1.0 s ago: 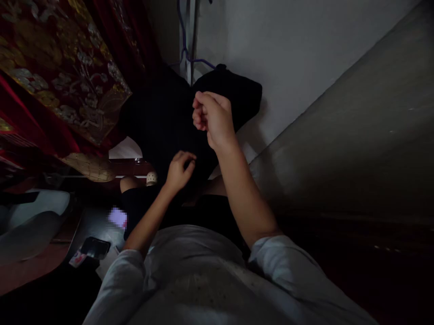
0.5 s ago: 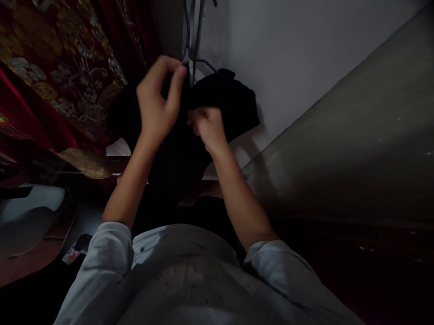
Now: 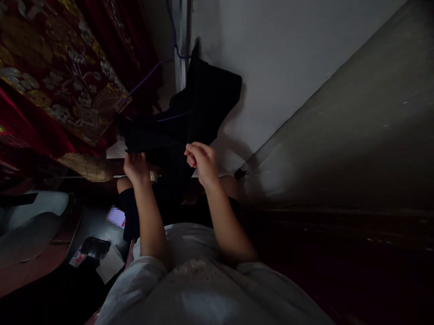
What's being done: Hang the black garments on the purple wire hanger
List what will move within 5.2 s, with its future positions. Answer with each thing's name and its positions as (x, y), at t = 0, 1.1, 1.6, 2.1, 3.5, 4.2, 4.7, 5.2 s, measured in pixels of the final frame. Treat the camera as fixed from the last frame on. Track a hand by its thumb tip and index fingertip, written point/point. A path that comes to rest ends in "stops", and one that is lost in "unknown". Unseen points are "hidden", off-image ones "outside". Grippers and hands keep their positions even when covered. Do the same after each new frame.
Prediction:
black short-sleeved top: (182, 140) (187, 164) (184, 143) (180, 139) (189, 127) (164, 142) (165, 160) (198, 104)
purple wire hanger: (176, 72) (176, 72) (186, 75) (186, 71) (171, 57) (122, 65) (141, 86) (213, 13)
left hand: (126, 149)/(140, 144) (161, 169)/(160, 171) (137, 143)/(134, 150) (130, 114)/(132, 121) (157, 65)/(156, 65) (134, 60)/(137, 83) (154, 82)/(146, 71) (179, 95)/(193, 73)
right hand: (185, 142)/(187, 154) (196, 113)/(199, 106) (209, 106)/(227, 110) (208, 107)/(223, 112) (245, 72)/(225, 89) (192, 161)/(175, 145) (204, 112)/(201, 110) (279, 55)/(265, 53)

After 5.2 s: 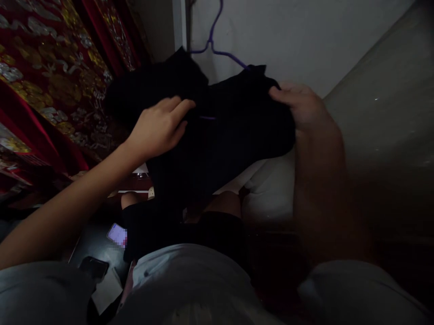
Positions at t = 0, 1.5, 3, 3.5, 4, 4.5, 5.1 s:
black short-sleeved top: (200, 131) (175, 140) (186, 149) (178, 134) (181, 152) (177, 163) (185, 175)
purple wire hanger: (210, 63) (189, 97) stops
left hand: (183, 125)/(195, 108) (184, 176)/(186, 164) (196, 188)/(196, 188) (180, 160)/(181, 149) (181, 95)/(182, 104) (109, 153)/(117, 152) (152, 175)/(156, 177)
right hand: (268, 93)/(255, 93) (199, 183)/(196, 188) (194, 126)/(191, 138) (192, 120)/(191, 133) (202, 112)/(198, 125) (192, 181)/(189, 191) (201, 183)/(198, 188)

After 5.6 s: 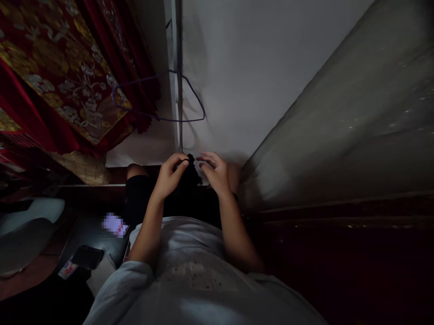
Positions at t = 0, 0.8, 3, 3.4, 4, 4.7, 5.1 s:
black short-sleeved top: (189, 176) (184, 182) (193, 126) (182, 137) (197, 127) (131, 155) (147, 146)
purple wire hanger: (170, 90) (170, 90) (179, 68) (177, 74) (204, 43) (141, 74) (120, 84)
left hand: (189, 160)/(190, 162) (202, 158)/(203, 157) (145, 84)/(143, 82) (144, 80)/(132, 85) (140, 30)/(158, 56) unknown
right hand: (199, 163)/(198, 156) (198, 136)/(183, 147) (242, 82)/(230, 95) (245, 83)/(217, 109) (247, 102)/(228, 80) (184, 108)/(181, 100) (209, 60)/(206, 87)

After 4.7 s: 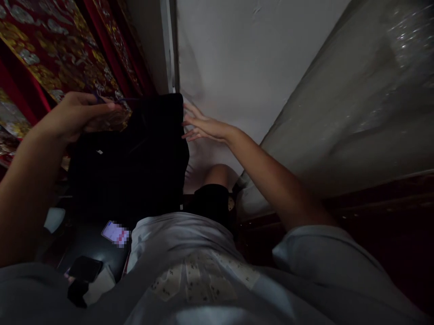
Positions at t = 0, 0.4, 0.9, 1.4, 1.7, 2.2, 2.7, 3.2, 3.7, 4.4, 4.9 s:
black short-sleeved top: (136, 158) (151, 150) (178, 124) (179, 143) (178, 141) (178, 143) (178, 141) (173, 141) (171, 148) (161, 147) (175, 173)
purple wire hanger: (145, 90) (129, 98) (167, 70) (171, 99) stops
right hand: (183, 116)/(181, 110) (203, 77)/(202, 99) (256, 57)/(236, 85) (242, 122)/(230, 122) (172, 166)/(175, 168) (176, 166)/(178, 170) (178, 164)/(184, 173) (178, 124)/(180, 131) (183, 93)/(184, 110) (168, 159)/(171, 169) (171, 169)/(174, 160)

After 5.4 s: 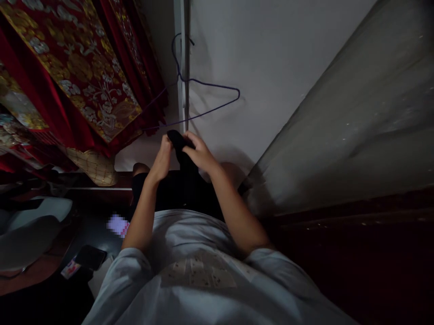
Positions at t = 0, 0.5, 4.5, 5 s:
black short-sleeved top: (186, 167) (197, 154) (170, 160) (168, 157)
purple wire hanger: (183, 95) (183, 95) (171, 112) (167, 107)
left hand: (171, 142)/(182, 142) (180, 157)/(179, 152) (195, 102)/(189, 111) (167, 83)/(185, 72)
right hand: (181, 147)/(181, 142) (179, 121)/(182, 114) (172, 132)/(168, 108) (195, 129)/(195, 103)

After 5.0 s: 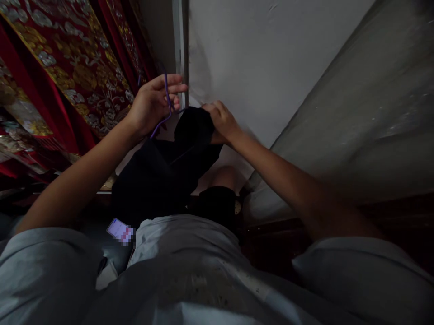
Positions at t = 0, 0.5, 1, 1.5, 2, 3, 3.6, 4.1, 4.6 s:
black short-sleeved top: (170, 162) (191, 135) (180, 140) (189, 141) (188, 137) (187, 139) (192, 147) (190, 141) (184, 144)
purple wire hanger: (168, 116) (214, 80) (185, 88) (195, 94) stops
left hand: (169, 92)/(185, 82) (154, 105)/(159, 93) (174, 151)/(177, 133) (193, 171)/(188, 177) (195, 180)/(187, 169) (189, 176)/(188, 179) (191, 104)/(188, 107) (182, 104)/(180, 106) (136, 141)/(140, 147)
right hand: (195, 135)/(196, 110) (223, 119)/(239, 89) (210, 116)/(218, 83) (214, 134)/(222, 101) (194, 174)/(196, 176) (198, 104)/(195, 113) (188, 119)/(192, 127) (187, 116)/(191, 126) (192, 149)/(193, 157)

